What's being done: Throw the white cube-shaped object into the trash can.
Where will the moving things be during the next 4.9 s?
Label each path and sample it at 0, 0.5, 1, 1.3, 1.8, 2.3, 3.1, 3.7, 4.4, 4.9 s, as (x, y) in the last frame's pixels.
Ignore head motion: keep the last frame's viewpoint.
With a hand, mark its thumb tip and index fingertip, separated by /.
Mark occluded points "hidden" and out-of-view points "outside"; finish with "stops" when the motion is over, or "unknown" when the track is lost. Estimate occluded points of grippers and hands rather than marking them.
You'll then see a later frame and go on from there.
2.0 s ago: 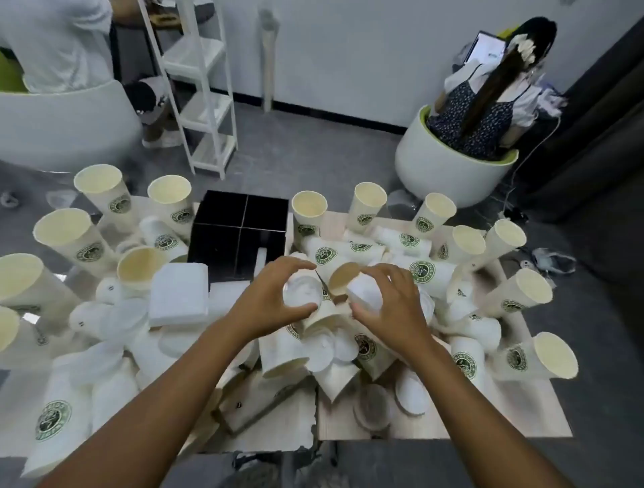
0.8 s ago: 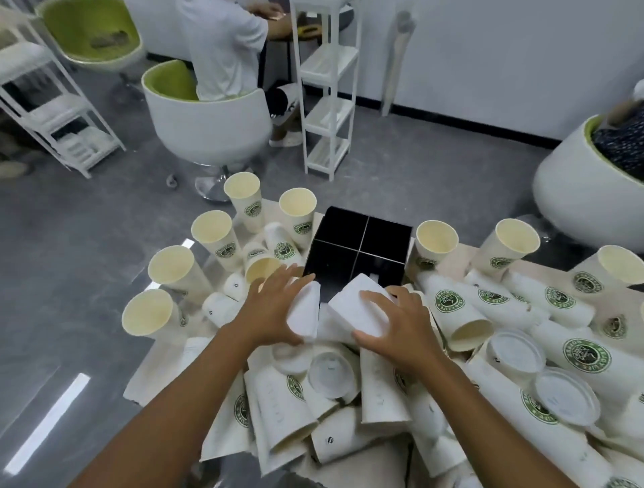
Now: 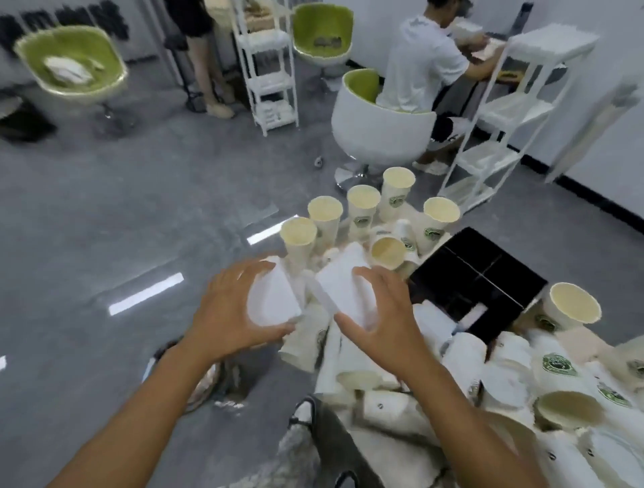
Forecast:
white foam block: (274, 294) (109, 373) (160, 372) (173, 369) hidden hidden hidden hidden hidden hidden
white foam block: (342, 283) (187, 339) (208, 350) (217, 352) (203, 373) stops
white foam block: (434, 324) (434, 324) (434, 324) (434, 324) (434, 324) (434, 324) (434, 324) (443, 319) (451, 278) (458, 289)
thin white foam block: (471, 317) (471, 317) (471, 317) (471, 317) (471, 317) (471, 317) (471, 317) (471, 317) (482, 317) (488, 308)
left hand: (295, 330)/(272, 265) (144, 392)/(111, 351) (182, 387)/(157, 356) (195, 377)/(166, 347) (166, 381)/(150, 357) (207, 329)/(203, 284) (414, 326)/(436, 281) (425, 333)/(452, 309) (440, 297)/(454, 267) (445, 305)/(466, 277)
right hand: (338, 315)/(353, 270) (153, 369)/(168, 323) (182, 371)/(192, 341) (192, 369)/(202, 339) (172, 372)/(179, 334) (219, 334)/(247, 284) (441, 338)/(480, 309) (435, 332)/(456, 311) (473, 312)/(495, 301) (470, 312)/(482, 307)

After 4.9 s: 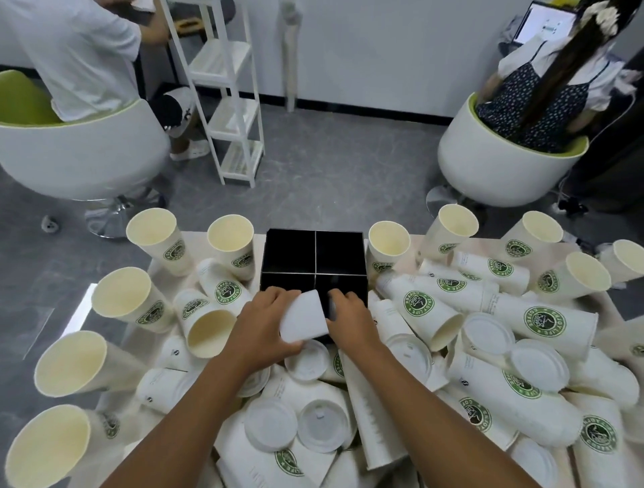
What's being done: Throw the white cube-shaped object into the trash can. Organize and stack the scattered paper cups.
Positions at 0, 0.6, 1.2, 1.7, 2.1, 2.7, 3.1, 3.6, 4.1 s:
white foam block: (303, 317) (277, 325) outside outside outside outside hidden hidden hidden
thin white foam block: (337, 306) (336, 301) outside outside outside outside hidden hidden hidden
left hand: (305, 345)/(298, 293) (288, 362)/(267, 294) outside outside outside outside outside outside/(288, 435) outside/(389, 418)
right hand: (326, 317)/(330, 299) (356, 311)/(351, 290) outside outside outside outside outside outside/(417, 414) (440, 482)/(427, 411)

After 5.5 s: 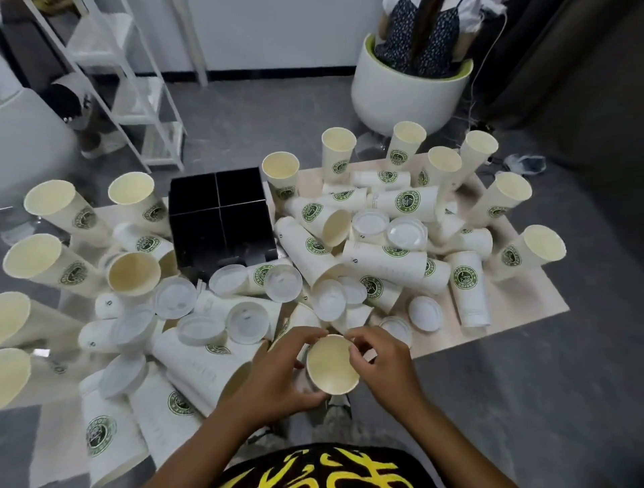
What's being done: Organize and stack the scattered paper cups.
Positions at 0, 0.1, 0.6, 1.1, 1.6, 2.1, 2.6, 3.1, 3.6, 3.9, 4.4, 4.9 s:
white paper cup with green logo: (384, 264) (384, 264) (384, 264) (384, 264) (388, 263) (401, 250) (362, 296) (325, 349) (324, 356) (306, 373) stops
white paper cup with green logo: (201, 364) (201, 364) (201, 364) (201, 364) (201, 364) (201, 364) (201, 364) (201, 364) (201, 364) (201, 364) (190, 369) (191, 392)
left hand: (331, 390)/(326, 335) (327, 388)/(324, 334) (328, 388)/(320, 328) (343, 336)/(333, 276) (397, 281)/(399, 239) (389, 279)/(392, 233) (315, 348)/(301, 281) (294, 377)/(282, 311) (257, 388)/(241, 326) (208, 408)/(181, 348) (158, 425)/(123, 372) (158, 416)/(132, 358)
right hand: (353, 350)/(344, 340) (349, 350)/(341, 340) (330, 374)/(335, 326) (386, 313)/(400, 275) (415, 279)/(425, 269) (425, 269)/(431, 267) (384, 323)/(385, 323) (327, 379)/(325, 378) (322, 394)/(319, 371) (296, 392)/(290, 359) (242, 389)/(207, 377) (207, 355)/(198, 354)

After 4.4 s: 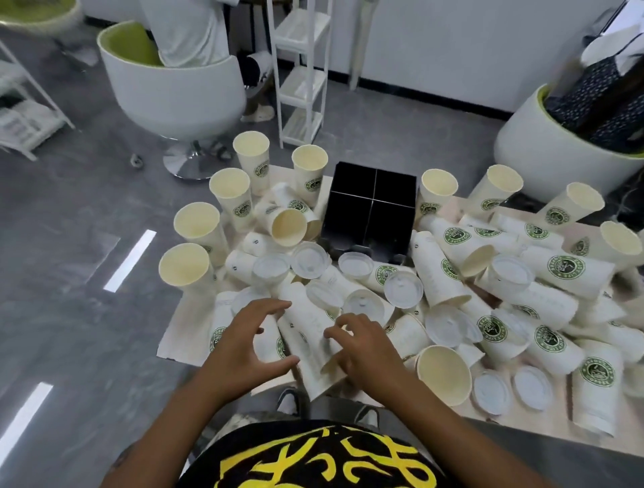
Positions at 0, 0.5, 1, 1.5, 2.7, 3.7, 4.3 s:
white paper cup with green logo: (314, 327) (327, 346) (446, 355) (507, 361) (458, 381) (451, 383) (451, 383)
left hand: (296, 359)/(290, 303) (300, 352)/(299, 296) (359, 366)/(372, 306) (403, 361)/(414, 300) (441, 400)/(461, 344) (338, 356)/(334, 308) (220, 395)/(200, 359)
right hand: (347, 367)/(328, 340) (354, 322)/(346, 318) (487, 346)/(483, 323) (552, 360)/(545, 337) (466, 377)/(481, 354) (448, 388)/(486, 341) (300, 407)/(294, 353)

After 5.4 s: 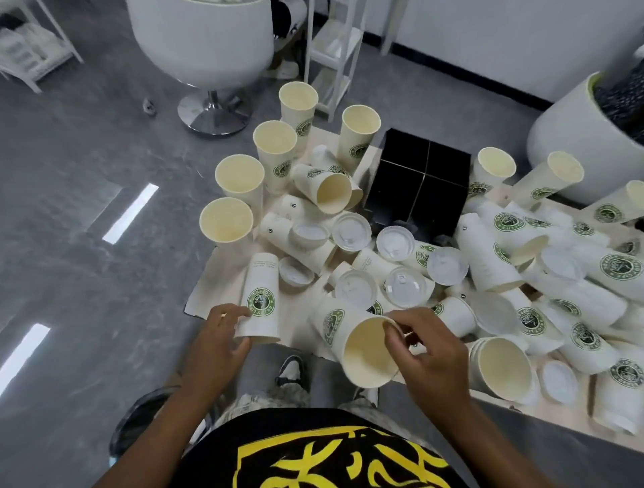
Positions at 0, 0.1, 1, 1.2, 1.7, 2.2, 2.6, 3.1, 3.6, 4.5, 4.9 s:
white paper cup with green logo: (354, 340) (398, 343) outside (573, 377) (555, 399) (555, 399) (555, 399) hidden hidden hidden hidden
white paper cup with green logo: (260, 299) (261, 297) (273, 326) (356, 321) outside (621, 364) (551, 355) (516, 369) stops
white paper cup with green logo: (614, 267) (614, 267) (614, 267) (614, 267) (614, 267) (614, 267) (614, 267) (614, 267) (614, 267) (614, 267) (627, 277)
left hand: (245, 343)/(248, 317) (244, 342)/(247, 321) (259, 305)/(257, 298) (344, 296)/(346, 288) (633, 311)/(640, 308) (591, 333)/(627, 332) (546, 358)/(547, 321) (517, 392)/(515, 339) (541, 368)/(555, 318) outside (643, 295)/outside
right hand: (392, 325)/(387, 319) (436, 330)/(430, 321) outside (562, 364)/(558, 339) (627, 382)/(625, 353) (610, 420)/outside (536, 395)/(591, 334) (516, 397)/(531, 344) (596, 385)/(610, 340) outside outside

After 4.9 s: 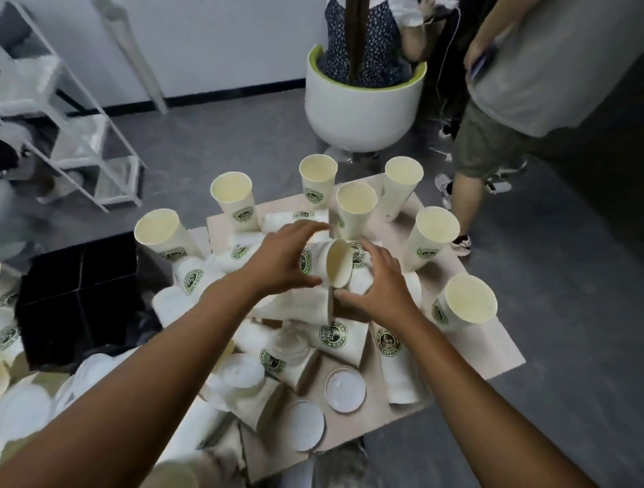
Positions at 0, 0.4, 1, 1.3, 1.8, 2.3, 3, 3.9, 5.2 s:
white paper cup with green logo: (322, 262) (334, 259) (357, 237) (389, 253) (405, 260) (306, 253) (30, 373) outside hidden
white paper cup with green logo: (461, 304) (461, 304) (461, 304) (461, 304) (482, 293) (439, 208) (53, 339) outside outside
left hand: (321, 284)/(327, 227) (340, 285)/(340, 236) (366, 271)/(363, 204) (395, 290)/(396, 218) (410, 298)/(411, 229) (320, 298)/(298, 222) (69, 401)/outside outside outside/(160, 416)
right hand: (332, 291)/(358, 240) (334, 285)/(350, 230) (514, 306)/(530, 279) (474, 349)/(509, 316) (462, 310)/(506, 272) (423, 279)/(511, 130) (6, 432)/outside outside (255, 469)/(278, 391)

